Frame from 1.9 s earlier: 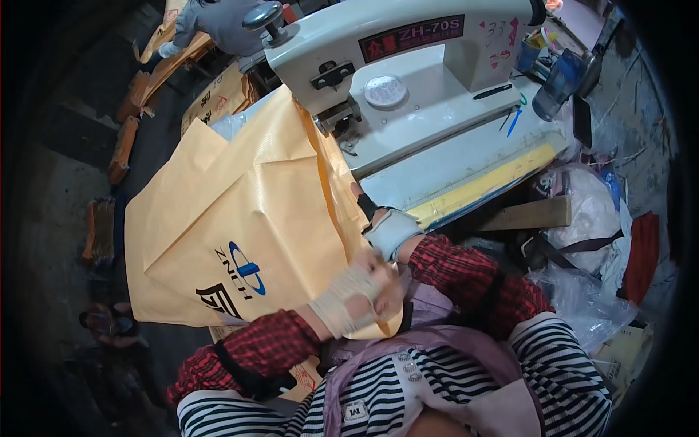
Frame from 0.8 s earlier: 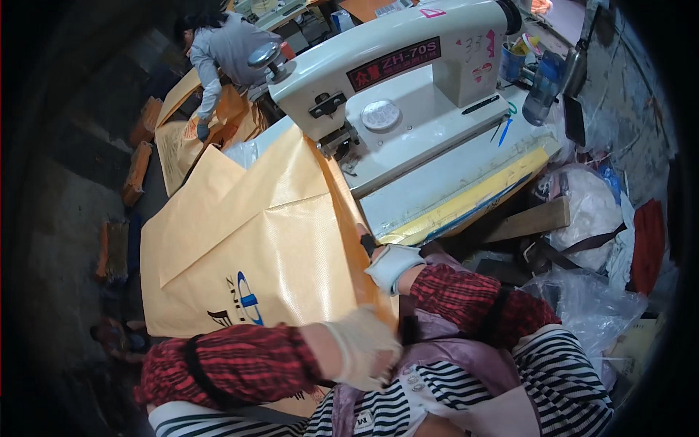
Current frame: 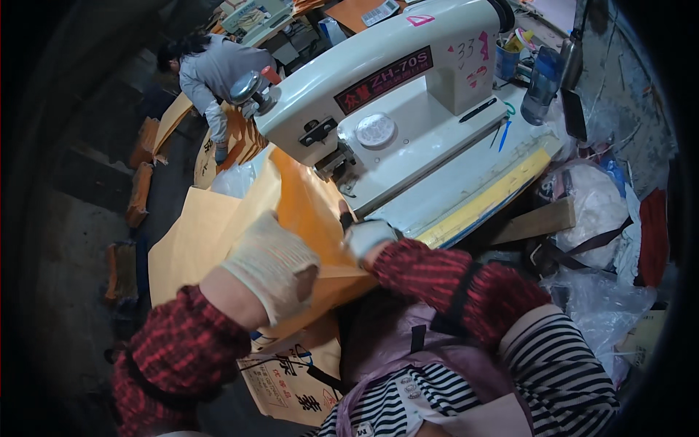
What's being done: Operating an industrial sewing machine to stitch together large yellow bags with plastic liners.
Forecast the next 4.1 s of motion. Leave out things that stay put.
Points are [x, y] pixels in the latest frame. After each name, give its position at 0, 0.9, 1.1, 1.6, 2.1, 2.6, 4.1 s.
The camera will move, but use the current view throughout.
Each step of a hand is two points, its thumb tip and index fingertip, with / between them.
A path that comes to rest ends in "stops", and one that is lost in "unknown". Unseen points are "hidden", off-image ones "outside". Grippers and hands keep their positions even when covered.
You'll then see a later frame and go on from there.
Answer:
yellow woven bag with plastic liner: [286, 219] [263, 260] [265, 222] [279, 237] [270, 242] [267, 236] [268, 235]
left hand: [321, 304]/[312, 294] [393, 345]/[398, 332] [303, 274]/[304, 265] [366, 296]/[374, 300] [342, 306]/[333, 281] [353, 267]/[345, 258] [401, 338]/[385, 330]
right hand: [352, 237]/[347, 202] [351, 265]/[362, 256] [364, 277]/[364, 249] [351, 242]/[357, 237] [400, 303]/[374, 304] [397, 296]/[377, 299] [369, 292]/[377, 279]

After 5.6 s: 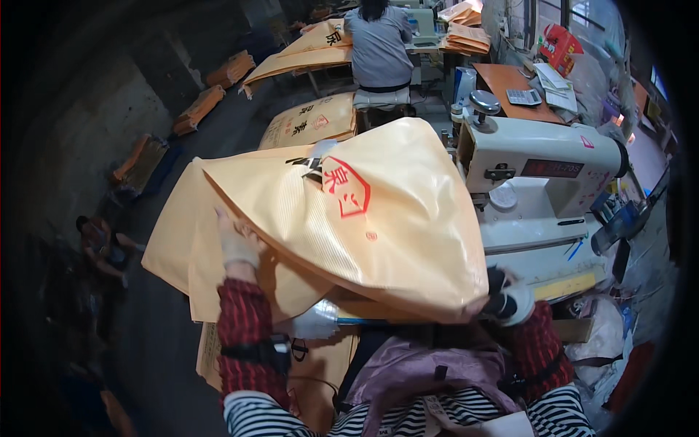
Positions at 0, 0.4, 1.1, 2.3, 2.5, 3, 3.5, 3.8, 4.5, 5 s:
yellow woven bag with plastic liner: [360, 219] [300, 167] [288, 271] [307, 288] [283, 293] [242, 329] [258, 363] [261, 360] [277, 362] [277, 362]
left hand: [231, 200]/[251, 202] [151, 166]/[138, 152] [214, 327]/[214, 327] [240, 343]/[235, 343] [285, 387]/[294, 380] outside outside outside [340, 410]/[337, 398] [353, 388]/[352, 390]
right hand: [471, 308]/[458, 285] [466, 282]/[465, 272] [424, 346]/[426, 339] [465, 280]/[462, 277] [450, 289]/[453, 284] [380, 341]/[376, 334] [357, 328]/[360, 319] [372, 322]/[376, 318] [369, 328]/[377, 324] [428, 276]/[424, 272]

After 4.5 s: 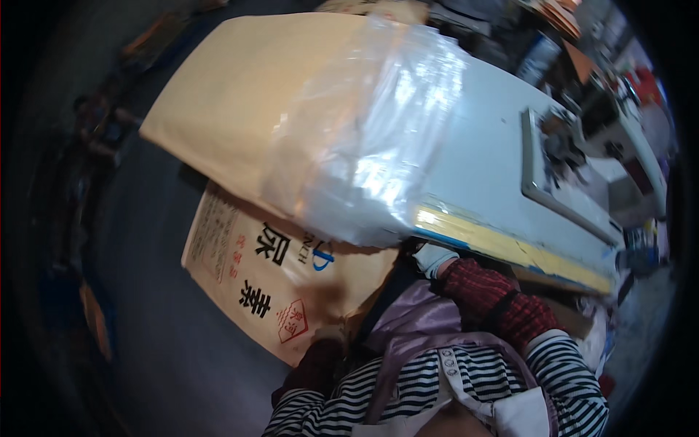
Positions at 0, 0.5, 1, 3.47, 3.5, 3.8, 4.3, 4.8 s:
stack of yellow lined bags: [300, 120] [300, 120] [300, 120] [328, 110] [332, 108] [346, 113] [359, 89] [349, 114]
left hand: [343, 336]/[341, 322] [364, 315]/[360, 316] [367, 307]/[363, 311] [257, 186]/[260, 181] [260, 181]/[261, 177] [276, 173]/[274, 177] [286, 121]/[278, 120] [239, 184]/[209, 176]
right hand: [411, 253]/[418, 250] [515, 219]/[507, 211] [508, 215]/[504, 208] [468, 166]/[473, 172] [472, 163]/[476, 169] [489, 197]/[486, 202] [496, 149]/[494, 154] [470, 214]/[470, 214]

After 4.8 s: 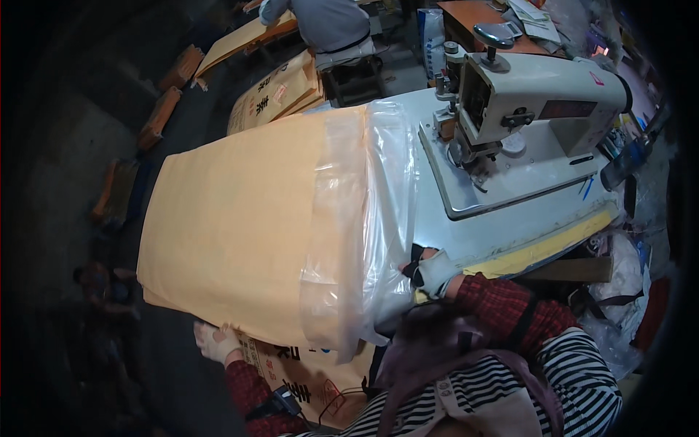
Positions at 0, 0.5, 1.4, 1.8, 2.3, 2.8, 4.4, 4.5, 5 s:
yellow woven bag with plastic liner: [273, 229] [273, 229] [285, 219] [278, 225] [272, 228] [280, 261] [270, 296] [261, 298] [280, 301]
left hand: [228, 321]/[205, 324] [438, 276]/[437, 245] [384, 250]/[378, 248] [364, 251]/[367, 255] [271, 250]/[278, 254] [322, 362]/[307, 357] [279, 418]/[261, 406] [349, 337]/[321, 324] [283, 379]/[253, 368]
right hand: [403, 267]/[408, 263] [440, 257]/[436, 243] [396, 227]/[393, 221] [388, 228]/[392, 231] [406, 272]/[405, 269] [365, 284]/[368, 274] [320, 209]/[320, 197] [327, 223]/[328, 206] [422, 270]/[421, 263]

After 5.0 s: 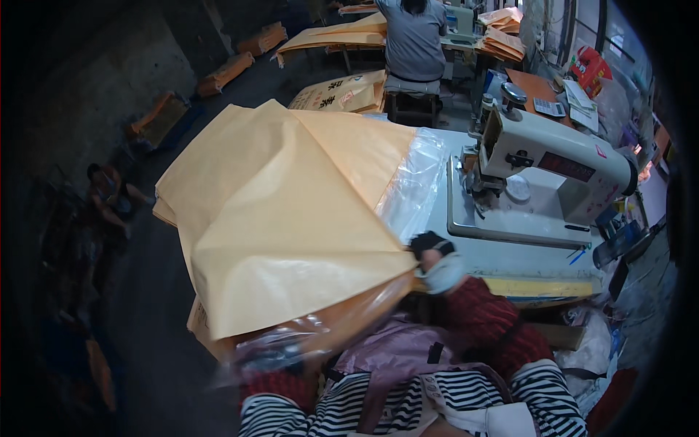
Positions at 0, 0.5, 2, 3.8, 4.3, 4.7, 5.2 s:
yellow woven bag with plastic liner: [289, 240] [257, 242] [307, 246] [379, 215] [387, 217] [405, 198] [412, 182]
left hand: [265, 294]/[243, 277] [228, 309]/[204, 291] [234, 110]/[223, 107] [381, 317]/[388, 304] [433, 311]/[429, 307] [426, 320]/[423, 306] [449, 281]/[448, 273]
right hand: [413, 263]/[414, 257] [395, 262]/[395, 258] [414, 315]/[414, 310] [443, 263]/[456, 225] [450, 272]/[463, 240] [453, 271]/[464, 240] [455, 220]/[461, 217]

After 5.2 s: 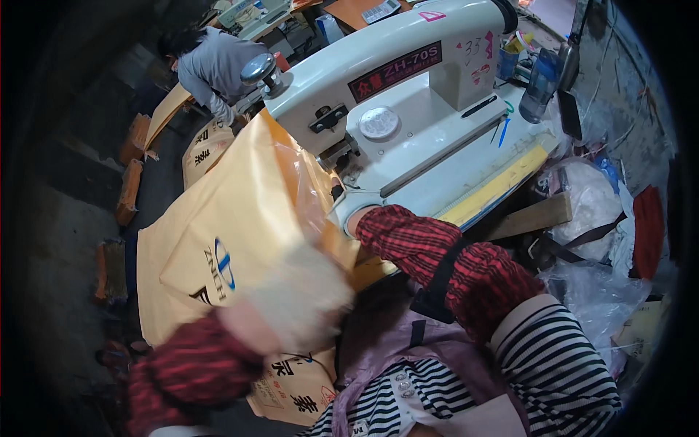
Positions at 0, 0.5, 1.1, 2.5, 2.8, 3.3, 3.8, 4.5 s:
yellow woven bag with plastic liner: [251, 229] [256, 195] [256, 220] [261, 231] [264, 241] [270, 234] stops
left hand: [330, 304]/[322, 298] [310, 283]/[301, 275] [345, 315]/[336, 304] [310, 263]/[311, 255] [341, 298]/[329, 272] [356, 277]/[350, 277] [378, 281]/[378, 271] [410, 302]/[387, 286]
right hand: [334, 207]/[342, 195] [344, 224]/[341, 193] [346, 225]/[338, 190] [390, 313]/[386, 305] [397, 297]/[383, 300] [385, 314]/[386, 301] [391, 270]/[381, 259] [389, 273]/[375, 265]

